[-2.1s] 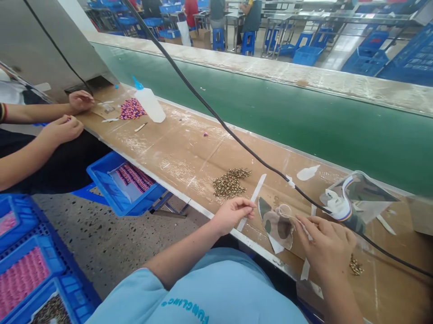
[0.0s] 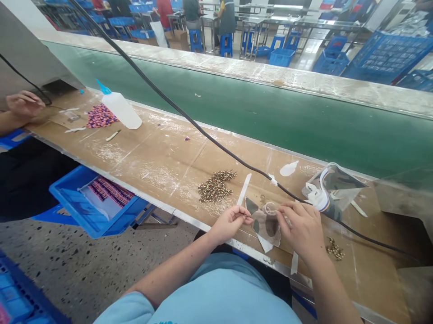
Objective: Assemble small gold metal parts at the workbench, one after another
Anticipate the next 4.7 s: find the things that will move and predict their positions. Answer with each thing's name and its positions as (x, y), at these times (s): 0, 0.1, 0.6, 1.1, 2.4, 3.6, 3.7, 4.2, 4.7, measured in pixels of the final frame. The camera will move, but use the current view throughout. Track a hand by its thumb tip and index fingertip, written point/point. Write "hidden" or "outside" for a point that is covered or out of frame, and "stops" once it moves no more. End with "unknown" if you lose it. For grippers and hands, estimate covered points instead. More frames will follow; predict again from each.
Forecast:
thin wooden toothpick: (273, 211) (275, 211) (277, 213) (281, 219) (264, 224) (276, 216) (276, 214) (274, 212) (272, 213)
left hand: (251, 215)/(249, 216) (252, 217)/(249, 217) (251, 214)/(253, 213) (258, 219)/(253, 216) (259, 222)/(255, 221) (255, 222)/(253, 220) stops
right hand: (279, 209)/(279, 213) (282, 210)/(283, 213) (288, 213)/(288, 215) (291, 222)/(291, 223) (276, 226)/(274, 228) (284, 218)/(285, 219) (283, 215)/(285, 217) (281, 211)/(283, 214) (278, 213)/(279, 215)

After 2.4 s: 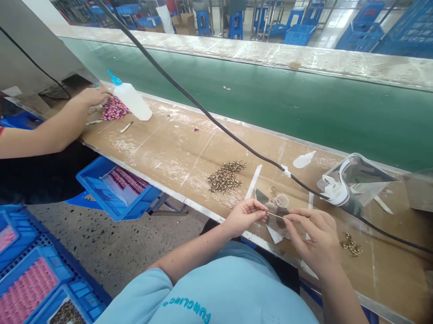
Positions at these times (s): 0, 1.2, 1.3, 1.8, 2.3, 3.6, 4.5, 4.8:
thin wooden toothpick: (275, 216) (288, 208) (288, 206) (286, 204) (283, 205) (274, 214) (286, 205) (292, 211)
right hand: (288, 218)/(286, 220) (297, 210)/(299, 212) (297, 208)/(298, 209) (293, 204)/(296, 206) (291, 205)/(291, 207) (284, 216)/(285, 218) (291, 205)/(292, 207) (302, 222)/(301, 217)

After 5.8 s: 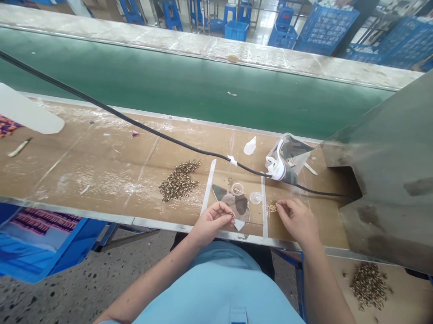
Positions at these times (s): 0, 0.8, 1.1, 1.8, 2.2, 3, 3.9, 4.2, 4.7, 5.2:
tiny gold insert: hidden hidden hidden hidden (268, 200) (245, 215) (237, 213) (236, 212) (236, 214) (235, 217)
right hand: (279, 203)/(278, 206) (272, 199)/(273, 205) (271, 199)/(269, 202) (271, 197)/(271, 202) (269, 198)/(269, 203) (250, 216)/(248, 217) (240, 216)/(238, 215) (240, 216)/(239, 215) (241, 218)/(237, 216) (240, 218)/(237, 221)

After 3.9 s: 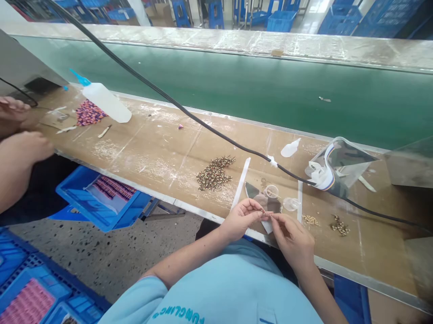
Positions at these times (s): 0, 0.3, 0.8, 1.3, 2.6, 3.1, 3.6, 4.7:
small gold metal part: (264, 213) (264, 214) (264, 215) (265, 216) (263, 215) (264, 217) (265, 217) (272, 221)
left hand: (265, 212)/(259, 210) (266, 214)/(260, 211) (266, 214)/(260, 212) (267, 216)/(263, 214) (266, 216)/(261, 213) (266, 217)/(261, 214) (267, 218)/(262, 216) (271, 222)/(266, 218)
right hand: (274, 219)/(271, 217) (275, 219)/(272, 218) (275, 221)/(270, 219) (274, 222)/(270, 223) (271, 225)/(263, 218) (271, 221)/(268, 222) (271, 221)/(268, 224) (280, 224)/(277, 225)

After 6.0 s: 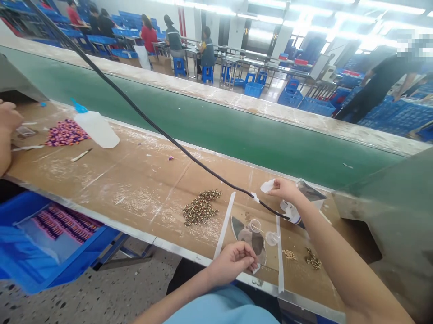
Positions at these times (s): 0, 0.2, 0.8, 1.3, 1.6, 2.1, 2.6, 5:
small white glue squeeze bottle: (269, 186) (268, 184) (293, 210) (285, 230) (276, 228) (273, 227) (272, 226) (265, 184)
right hand: (266, 190)/(270, 185) (263, 182)/(267, 180) (291, 218)/(292, 214) (288, 232)/(281, 229) (284, 230)/(280, 229) (283, 229)/(281, 232) (286, 227)/(282, 233) (261, 183)/(265, 181)

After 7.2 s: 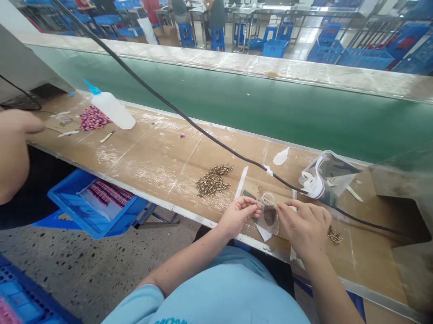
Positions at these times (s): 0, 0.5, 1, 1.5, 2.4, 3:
right hand: (281, 206)/(280, 206) (273, 202)/(273, 204) (277, 203)/(279, 205) (280, 211)/(279, 212) stops

